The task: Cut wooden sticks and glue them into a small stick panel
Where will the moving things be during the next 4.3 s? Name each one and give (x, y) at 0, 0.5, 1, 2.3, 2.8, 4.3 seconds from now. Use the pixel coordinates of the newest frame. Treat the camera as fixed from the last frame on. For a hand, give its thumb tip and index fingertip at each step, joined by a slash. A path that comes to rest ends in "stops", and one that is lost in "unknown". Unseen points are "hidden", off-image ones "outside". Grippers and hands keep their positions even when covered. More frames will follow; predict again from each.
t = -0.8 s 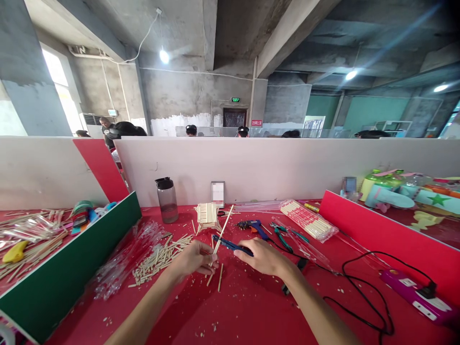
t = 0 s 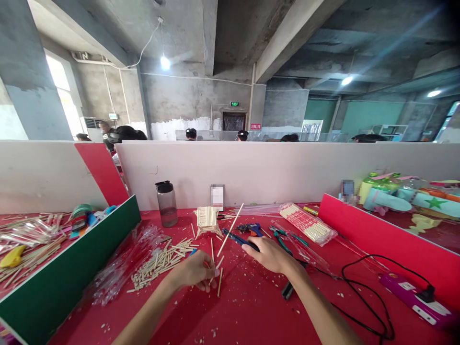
blue-handled cutter: (241, 241) (232, 255) (229, 255) (246, 252) stops
long wooden stick: (231, 229) (223, 238) (219, 234) (210, 237) (210, 237) hidden
short wooden stick: hidden (237, 289) (237, 289) (237, 289) (237, 289) (224, 254)
short wooden stick: (218, 265) (208, 272) (208, 272) (208, 272) (208, 272) (201, 282)
left hand: (225, 275)/(215, 278) (216, 256)/(222, 237) (218, 264)/(221, 246) (202, 266)/(212, 258) (199, 265)/(205, 262) (197, 274)/(203, 273)
right hand: (243, 245)/(249, 253) (236, 260)/(244, 263) (232, 261)/(241, 266) (248, 259)/(255, 252) (230, 280)/(231, 271) (217, 282)/(215, 275)

